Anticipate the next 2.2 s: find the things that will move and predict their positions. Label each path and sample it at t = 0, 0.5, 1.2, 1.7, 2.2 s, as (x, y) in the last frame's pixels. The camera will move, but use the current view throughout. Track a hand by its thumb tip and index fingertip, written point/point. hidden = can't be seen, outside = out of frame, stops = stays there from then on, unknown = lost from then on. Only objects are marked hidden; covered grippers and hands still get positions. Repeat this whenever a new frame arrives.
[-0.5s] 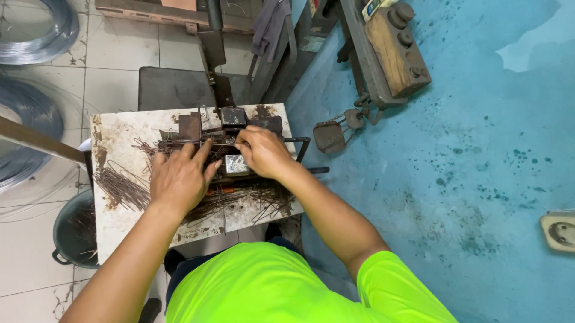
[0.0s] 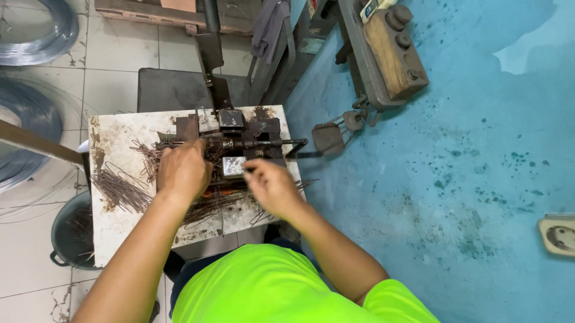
metal crank handle: (297, 148) (294, 145) (290, 154) (287, 157) (306, 167)
long black metal lever: (210, 45) (210, 45) (210, 45) (210, 45) (219, 57)
left hand: (203, 160)/(205, 151) (197, 160)/(200, 146) (200, 167)/(208, 126) (207, 41)/(183, 15) (256, 34)/(244, 49)
right hand: (247, 178)/(243, 166) (292, 157)/(291, 146) (288, 171)/(292, 164) (280, 189)/(286, 166) (320, 205)/(312, 191)

